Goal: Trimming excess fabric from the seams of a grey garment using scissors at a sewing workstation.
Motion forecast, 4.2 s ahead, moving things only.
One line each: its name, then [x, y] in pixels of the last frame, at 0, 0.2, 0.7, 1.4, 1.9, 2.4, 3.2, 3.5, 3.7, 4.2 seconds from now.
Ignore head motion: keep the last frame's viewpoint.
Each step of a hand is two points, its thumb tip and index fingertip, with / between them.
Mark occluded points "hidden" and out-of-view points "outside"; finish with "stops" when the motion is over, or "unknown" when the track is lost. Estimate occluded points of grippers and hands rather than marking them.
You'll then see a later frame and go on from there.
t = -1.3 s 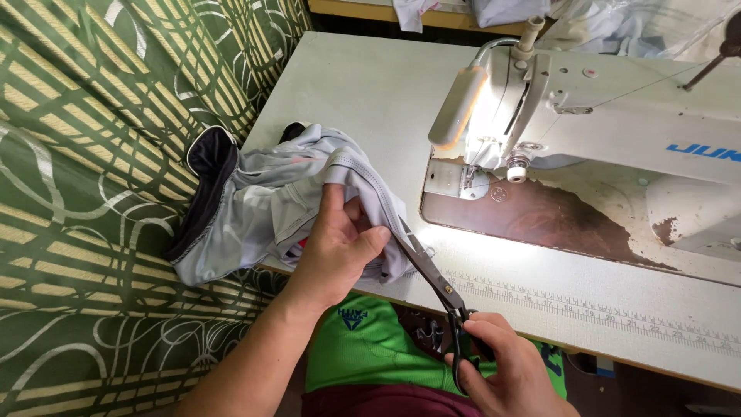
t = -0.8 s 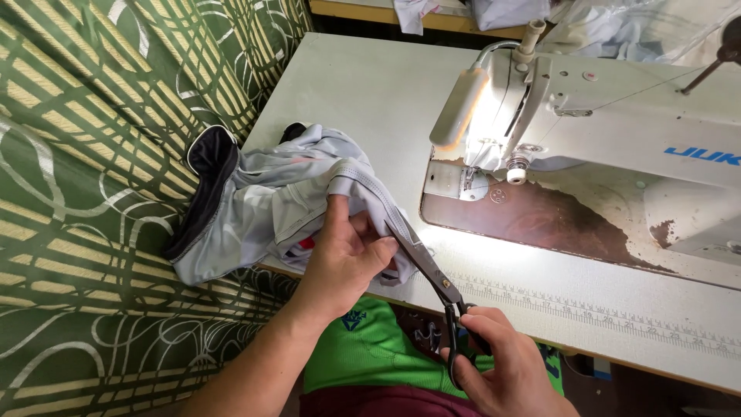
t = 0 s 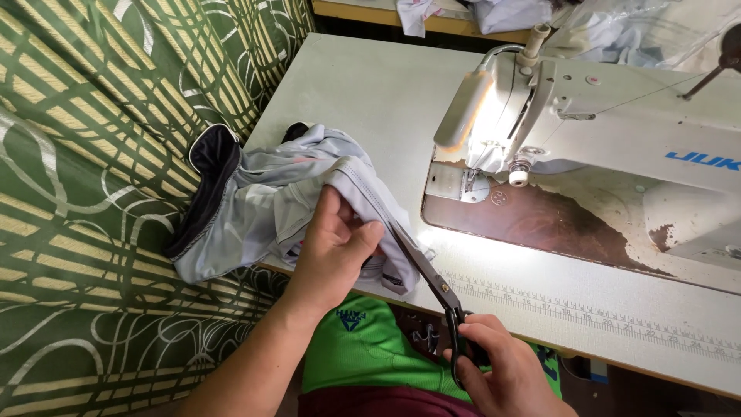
black-handled tailor's scissors: [446, 292] [445, 288] [445, 283] [447, 301] [446, 288] [444, 286] [442, 281] [442, 284] [443, 282] [441, 277]
left hand: [379, 225]/[365, 174] [387, 238]/[378, 185] [386, 239]/[384, 203] [369, 217]/[330, 150] [372, 232]/[346, 157] [370, 234]/[343, 162] [375, 243]/[350, 167] [374, 241]/[342, 167] [374, 238]/[343, 166] [387, 253]/[375, 190]
right hand: [463, 357]/[460, 329] [460, 355]/[464, 321] [462, 351]/[462, 323] [467, 365]/[466, 340] [459, 357]/[466, 321] [461, 355]/[465, 316] [459, 350]/[466, 311] [458, 352]/[462, 314] [461, 350]/[464, 320] [460, 349]/[464, 310]

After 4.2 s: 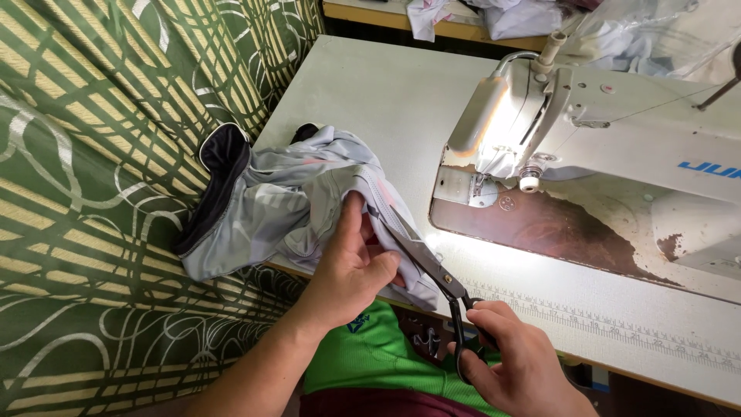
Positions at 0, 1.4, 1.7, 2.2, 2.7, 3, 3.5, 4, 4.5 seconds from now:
black-handled tailor's scissors: [448, 280] [443, 278] [447, 288] [470, 301] [445, 287] [442, 282] [441, 279] stops
left hand: [397, 255]/[386, 191] [388, 240]/[379, 195] [387, 246]/[367, 191] [354, 206]/[365, 189] [385, 239]/[379, 210] [389, 249]/[373, 204] [389, 252]/[379, 221] [391, 255]/[382, 227] [394, 256]/[383, 223]
right hand: [465, 352]/[470, 313] [460, 344]/[466, 313] [468, 352]/[466, 325] [486, 373]/[493, 334] [463, 359]/[471, 315] [463, 356]/[473, 310] [462, 350]/[473, 306] [461, 350]/[471, 306] [454, 345]/[465, 309]

